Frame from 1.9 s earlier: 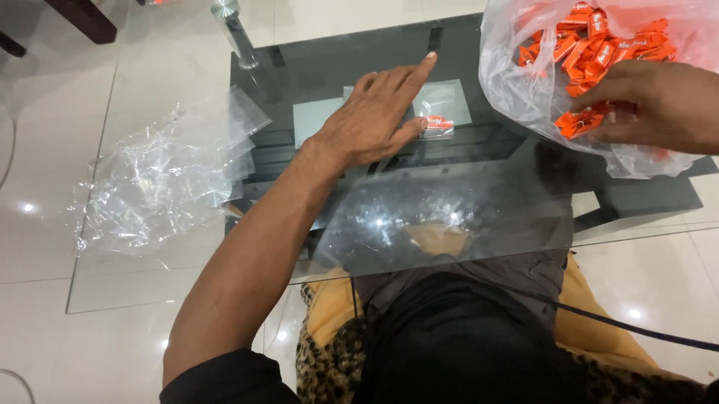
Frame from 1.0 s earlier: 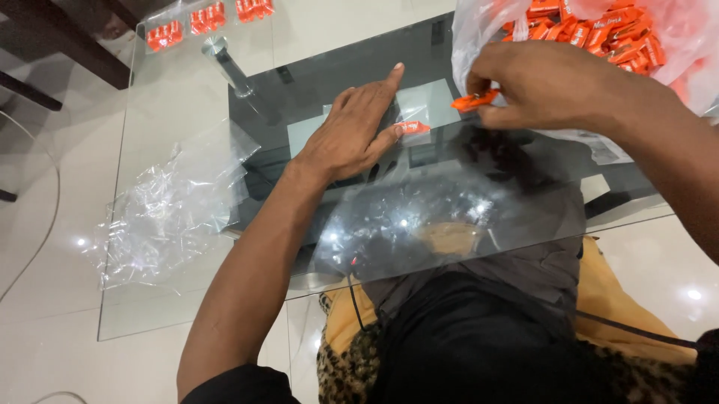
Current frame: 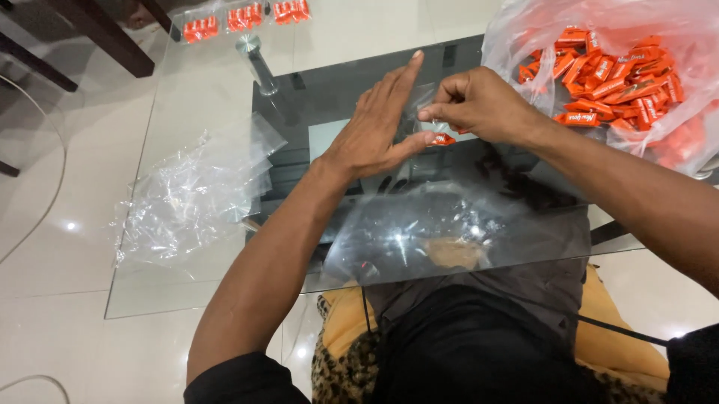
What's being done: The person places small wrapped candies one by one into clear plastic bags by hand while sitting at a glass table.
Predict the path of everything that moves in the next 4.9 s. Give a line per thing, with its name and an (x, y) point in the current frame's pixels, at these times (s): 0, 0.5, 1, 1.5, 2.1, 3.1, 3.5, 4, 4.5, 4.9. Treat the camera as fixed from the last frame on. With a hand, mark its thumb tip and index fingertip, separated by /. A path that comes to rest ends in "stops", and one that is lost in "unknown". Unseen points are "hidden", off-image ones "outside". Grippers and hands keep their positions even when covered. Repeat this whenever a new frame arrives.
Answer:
small clear plastic bag: (413, 118) (414, 111) (424, 115) (416, 118) (422, 133) (412, 133) (402, 116) (405, 122) stops
orange wrapped candy: (440, 139) (430, 125) (432, 127) (425, 127) (431, 128) (431, 128) (433, 127) (449, 107) (427, 144) (419, 137)
left hand: (435, 132)/(418, 56) (426, 140)/(414, 53) (428, 150)/(427, 61) (428, 149)/(424, 59) (437, 165)/(435, 72) (434, 155)/(423, 65) (415, 144)/(406, 52) (420, 150)/(414, 66) (429, 156)/(421, 75) (431, 159)/(424, 76)
right hand: (417, 114)/(449, 121) (429, 86)/(430, 125) (434, 117)/(439, 113) (430, 130)/(418, 112) (435, 157)/(415, 113) (462, 116)/(453, 115) (437, 141)/(437, 123) (457, 109)/(454, 96) (446, 147)/(433, 134) (442, 137)/(433, 125)

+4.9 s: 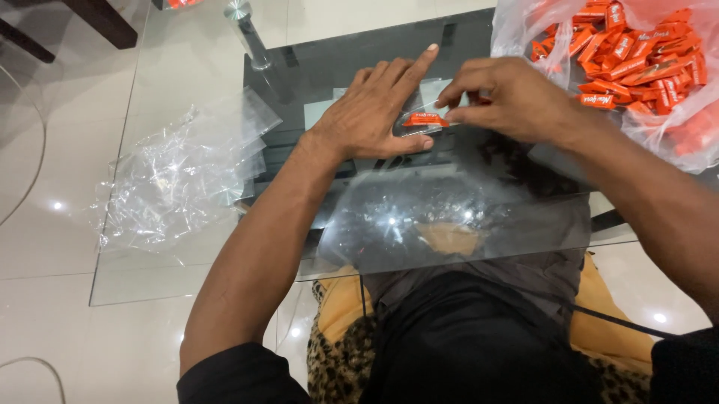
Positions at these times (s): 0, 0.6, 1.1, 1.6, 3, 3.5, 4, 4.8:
orange wrapped candy: hidden (480, 100) (462, 102) (464, 101) (427, 111) stops
right hand: (449, 119)/(440, 106) (480, 111)/(487, 96) (462, 119)/(476, 94) (472, 112)/(477, 95) (457, 114)/(449, 106) (598, 61)/(581, 30) (573, 59)/(567, 52) (650, 7)/(676, 7)

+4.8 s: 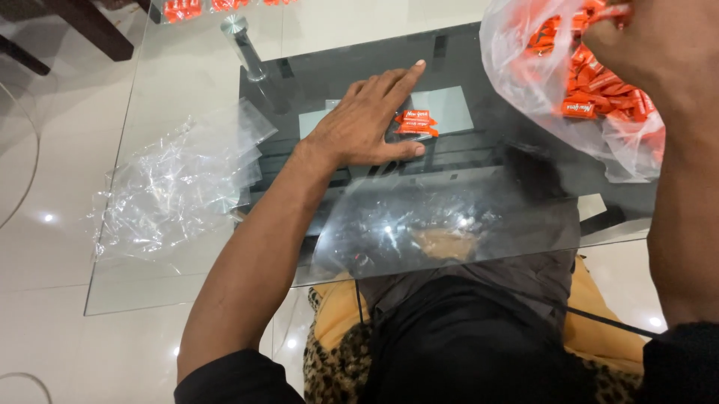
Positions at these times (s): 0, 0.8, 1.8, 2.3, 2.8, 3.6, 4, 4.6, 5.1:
small clear plastic bag: (401, 116) (404, 116) (402, 118) (405, 119) (406, 120) (386, 124) stops
orange wrapped candy: (612, 12) (455, 114) (431, 107) (422, 106) (412, 107) stops
orange wrapped candy: hidden hidden (579, 109) (579, 109) (579, 109) (573, 94) (519, 85) (461, 123) (442, 133)
left hand: (425, 147)/(420, 64) (427, 148)/(422, 64) (428, 150)/(424, 64) (432, 154)/(428, 73) (431, 156)/(428, 72) (390, 108)/(394, 78) (396, 128)/(392, 85) (392, 141)/(390, 86) (391, 142)/(390, 88)
right hand: (624, 20)/(648, 20) (478, 117)/(472, 110) (450, 110)/(447, 103) (435, 112)/(434, 103) (453, 101)/(446, 95) (561, 104)/(568, 85) (536, 99)/(521, 80) (468, 135)/(457, 116) (447, 147)/(436, 128)

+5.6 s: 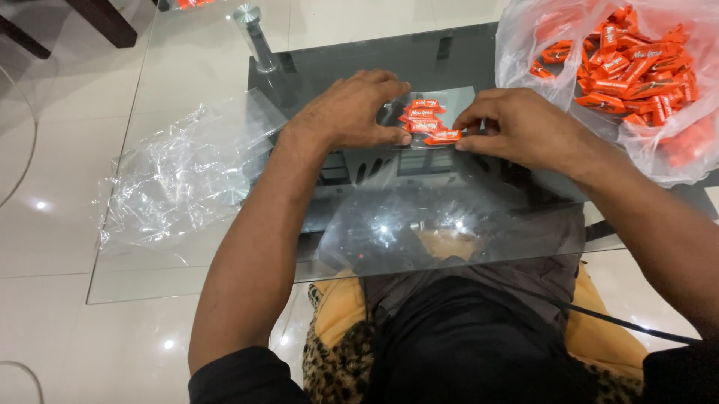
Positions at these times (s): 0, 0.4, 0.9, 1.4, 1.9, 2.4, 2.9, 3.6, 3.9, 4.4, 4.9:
small clear plastic bag: (402, 119) (404, 119) (401, 118) (400, 121) (404, 81) (431, 82) (424, 97) (432, 82) stops
orange wrapped candy: (424, 126) (424, 126) (417, 123) (417, 127) (419, 115) (420, 103) (417, 107) (425, 88) (427, 82) (431, 72) (435, 68)
orange wrapped candy: (420, 113) (420, 113) (415, 110) (415, 113) (423, 111) (431, 108) (427, 112) (438, 94) (439, 88) (442, 79) (446, 73)
orange wrapped candy: (425, 104) (425, 104) (421, 102) (415, 104) (439, 111) (441, 114) (438, 118) (446, 101) (448, 96) (452, 88) (455, 80)
orange wrapped candy: (444, 137) (432, 136) (421, 135) (417, 138) (413, 120) (408, 100) (409, 101) (419, 83) (430, 63) (426, 66) (429, 60)
left hand: (407, 142)/(407, 87) (406, 142)/(408, 85) (415, 151)/(414, 86) (414, 121)/(404, 87) (409, 122)/(416, 110) (405, 124)/(387, 104) (441, 203)/(426, 130) (459, 181)/(442, 110) (462, 166)/(450, 90) (463, 164)/(452, 91) (462, 161)/(457, 80)
right hand: (462, 147)/(459, 130) (456, 143)/(455, 138) (440, 139)/(444, 136) (439, 111)/(422, 89) (451, 111)/(458, 109) (451, 82)/(467, 82) (424, 98)/(412, 63) (419, 110)/(409, 62) (416, 118)/(404, 68) (442, 62)/(428, 34) (430, 90)/(420, 46)

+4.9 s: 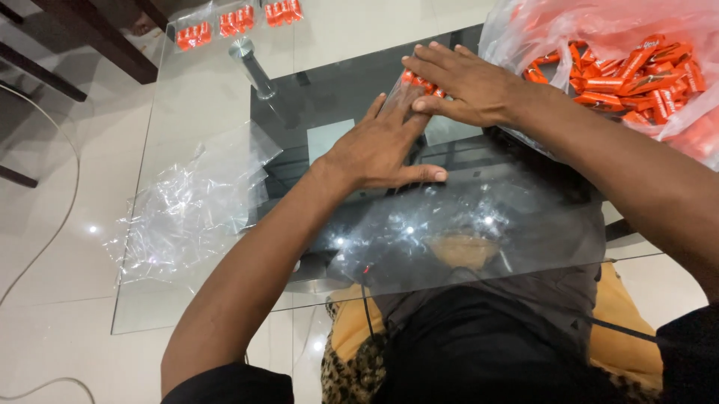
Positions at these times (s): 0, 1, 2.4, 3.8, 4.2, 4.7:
small clear plastic bag: (416, 92) (427, 81) (423, 83) (427, 79) (421, 80) (420, 77)
orange wrapped candy: (418, 82) (430, 69) (427, 70) (427, 64) (423, 65) (421, 65)
orange wrapped candy: (429, 86) (442, 73) (438, 73) (437, 68) stops
orange wrapped candy: (439, 92) (451, 80) (449, 77) (447, 73) (444, 73) (442, 69)
orange wrapped candy: (408, 77) (416, 68) (414, 67) (416, 61) (411, 63) (409, 63)
left hand: (449, 175)/(441, 92) (449, 165)/(440, 94) (452, 156)/(419, 125) (447, 149)/(416, 122) (443, 151)/(407, 137) (442, 149)/(406, 143)
right hand: (415, 105)/(404, 60) (449, 37)/(417, 34) (457, 80)/(434, 58) (455, 82)/(435, 35) (454, 79)/(442, 56) (448, 81)/(435, 59)

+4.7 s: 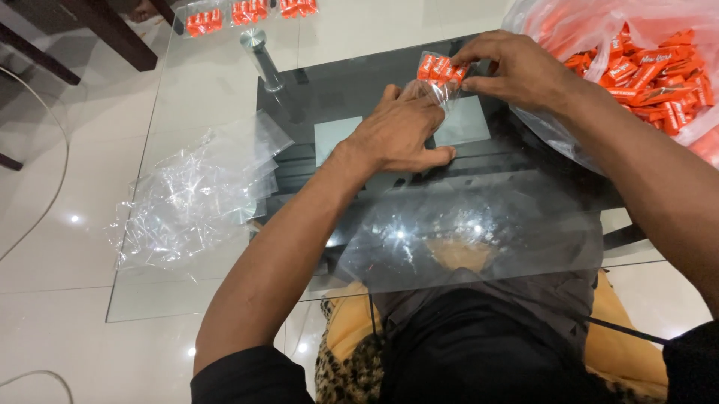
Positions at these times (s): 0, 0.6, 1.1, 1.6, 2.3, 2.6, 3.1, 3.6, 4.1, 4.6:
small clear plastic bag: (436, 81) (438, 83) (447, 63) (426, 68) (426, 94) (427, 100) (426, 109) (428, 115) (431, 117) (437, 123)
orange wrapped candy: (438, 68) (434, 76) (428, 80) (421, 85) (422, 112) (422, 121) (421, 129) (423, 132) (423, 132) (433, 138)
orange wrapped candy: (448, 72) (445, 77) (441, 78) (436, 80) (435, 110) (436, 119) (435, 127) (436, 129) (436, 130) (447, 135)
orange wrapped candy: (458, 74) (457, 78) (454, 77) (450, 77) (449, 108) (450, 117) (448, 125) (450, 126) (450, 127) (460, 132)
orange wrapped candy: (426, 66) (423, 74) (416, 80) (407, 87) (407, 113) (409, 123) (408, 130) (410, 135) (410, 135) (420, 141)
left hand: (455, 153)/(419, 144) (443, 114)/(426, 120) (421, 75)/(427, 27) (426, 94)/(417, 92) (412, 71)/(416, 76) (409, 70)/(411, 65) (402, 72)/(412, 60) (399, 55)/(401, 68) (412, 74)/(411, 86) (426, 82)/(422, 91)
right hand: (462, 86)/(450, 64) (448, 111)/(436, 43) (443, 88)/(428, 74) (434, 94)/(426, 75) (441, 68)/(430, 66) (446, 60)/(434, 56) (448, 65)/(437, 56) (461, 72)/(434, 70) (481, 65)/(440, 48) (437, 85)/(434, 87)

